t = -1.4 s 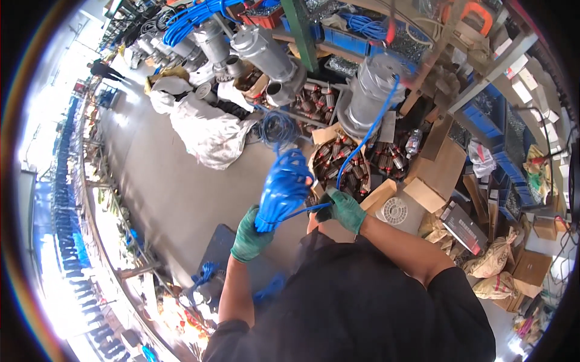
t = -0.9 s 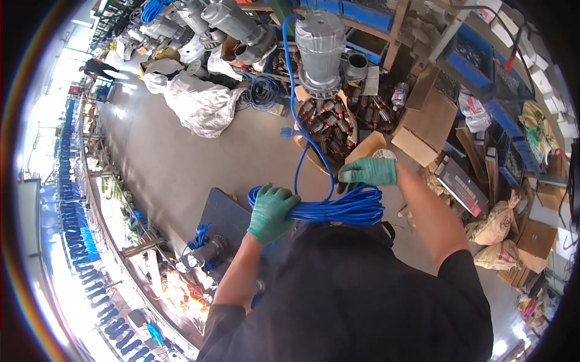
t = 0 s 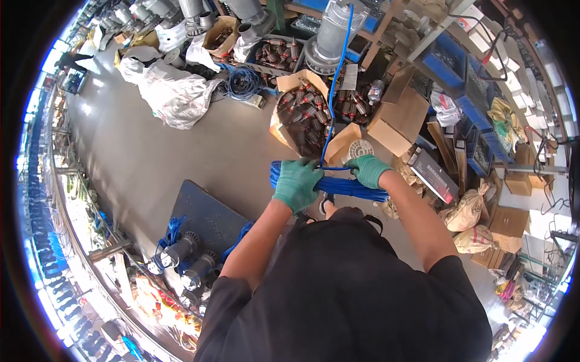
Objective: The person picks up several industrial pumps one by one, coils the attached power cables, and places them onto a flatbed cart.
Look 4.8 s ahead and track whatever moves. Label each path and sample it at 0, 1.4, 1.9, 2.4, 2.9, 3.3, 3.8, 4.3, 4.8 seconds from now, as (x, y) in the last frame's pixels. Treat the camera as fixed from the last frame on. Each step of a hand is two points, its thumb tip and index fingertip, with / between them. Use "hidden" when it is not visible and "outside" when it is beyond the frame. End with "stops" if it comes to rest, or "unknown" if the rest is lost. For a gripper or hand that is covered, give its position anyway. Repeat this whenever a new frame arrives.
blue coiled power cable: (328, 184) (308, 163) (318, 152) (330, 138) (321, 105) (332, 106) (326, 78) outside outside
left hand: (314, 189)/(320, 176) (303, 153)/(301, 152) (291, 147)/(300, 140) (298, 123)/(310, 100) (302, 102)/(303, 105) (296, 5)/(299, 9) outside outside outside
right hand: (353, 172)/(346, 167) (330, 172)/(324, 158) (333, 161)/(323, 143) (332, 142)/(327, 140) (337, 105)/(333, 82) (340, 109)/(337, 87) (338, 61)/(331, 35) outside outside

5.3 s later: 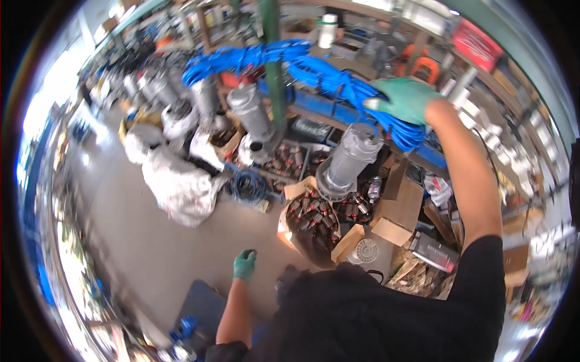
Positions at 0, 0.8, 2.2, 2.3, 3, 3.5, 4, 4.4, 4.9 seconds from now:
blue coiled power cable: (353, 93) (369, 106) stops
left hand: (256, 253)/(257, 251) outside outside outside outside outside outside outside outside
right hand: (373, 104)/(382, 88) (359, 269)/(360, 269) outside outside outside outside outside outside outside

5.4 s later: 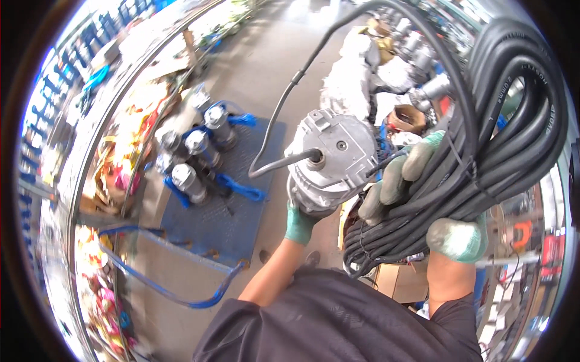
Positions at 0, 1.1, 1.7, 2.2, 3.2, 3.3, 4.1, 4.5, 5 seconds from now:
silver submersible pump: (328, 163) (393, 170) (412, 259) (417, 278) (416, 286) (415, 288) (424, 251) (424, 261) (439, 268)
black coiled power cable: (458, 163) (447, 239) (404, 312) (416, 325) (415, 329) (411, 330) (430, 312) (467, 265) (476, 246)
left hand: (289, 195)/(306, 182) (390, 177)/(396, 190) (418, 251)/(413, 273) (417, 274)/(409, 289) (413, 283)/(403, 295) (411, 283)/(401, 295) (408, 246)/(399, 251) (407, 249)/(399, 249) (479, 249)/(476, 241)
right hand: (427, 231)/(405, 159) (444, 226)/(441, 225) (416, 303)/(411, 300) (426, 314)/(420, 313) (424, 322)/(418, 320) (420, 323)/(415, 322) (430, 304)/(433, 307) (460, 269)/(467, 266) (473, 254)/(473, 245)

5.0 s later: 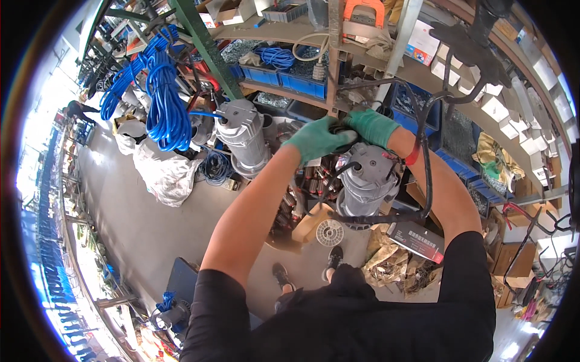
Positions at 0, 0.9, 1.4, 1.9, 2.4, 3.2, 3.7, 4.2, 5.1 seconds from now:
black coiled power cable: (341, 129) (269, 213) (298, 277) (310, 304) (305, 314) (307, 312) (322, 311) (301, 286) (330, 252)
left hand: (346, 133)/(334, 123) (216, 293)/(230, 259) (230, 321)/(236, 303) (278, 339)/(282, 326) (278, 345)/(270, 328) (282, 339)/(286, 332) (292, 327)/(302, 316) (283, 312)/(285, 302) (294, 296)/(304, 276)
right hand: (357, 131)/(343, 124) (318, 255)/(312, 249) (309, 287)/(314, 272) (310, 329)/(310, 321) (298, 331)/(298, 325) (314, 347)/(316, 335) (320, 337)/(319, 330) (320, 326)/(317, 306) (327, 306)/(330, 286)

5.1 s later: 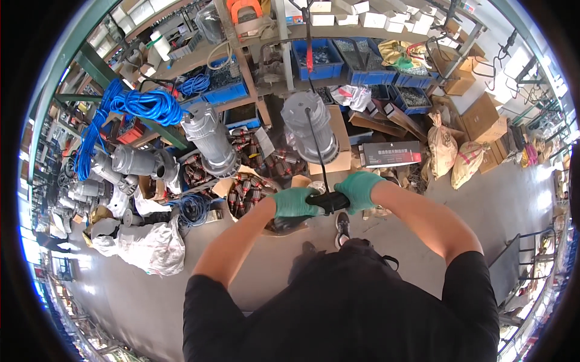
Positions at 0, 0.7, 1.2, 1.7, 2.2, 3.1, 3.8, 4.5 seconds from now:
black coiled power cable: (328, 202) (321, 182) (323, 120) (279, 54) (297, 73) (300, 24) hidden hidden
blue flatbed cart: (263, 338) (263, 338) (263, 338) (263, 338) (263, 338) (263, 338) (324, 361) (348, 359)
left hand: (322, 214)/(318, 199) (317, 189)/(320, 179) (304, 89)/(299, 74) (289, 78)/(284, 72) (269, 163)/(264, 155) (341, 340)/(336, 343) (384, 343)/(381, 344) (421, 341)/(420, 340)
right hand: (353, 207)/(343, 192) (350, 167)/(335, 154) (365, 85)/(352, 67) (322, 43)/(301, 12) (328, 61)/(309, 43) (400, 207)/(399, 205) (394, 182)/(391, 183) (392, 256)/(387, 257)

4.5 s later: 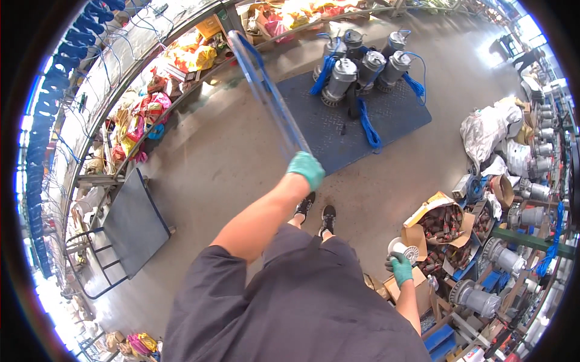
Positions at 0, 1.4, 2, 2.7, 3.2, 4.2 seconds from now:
blue flatbed cart: (349, 113) (291, 161) stops
silver submersible pump: (340, 80) (340, 80) (281, 131) (287, 148) (295, 197) (323, 273)
blue coiled power cable: (322, 77) (322, 77) (322, 77) (322, 77) (322, 77) (280, 199)
left hand: (315, 177)/(311, 176) (199, 244)/(193, 236) (169, 237)/(158, 218) (169, 236)/(160, 218) (170, 232)/(162, 216) (281, 233)/(290, 229)
right hand: (392, 259)/(391, 254) (359, 250)/(358, 248) (261, 125)/(265, 121) (263, 151)/(270, 154) (269, 212)/(275, 214) (312, 319)/(320, 326)

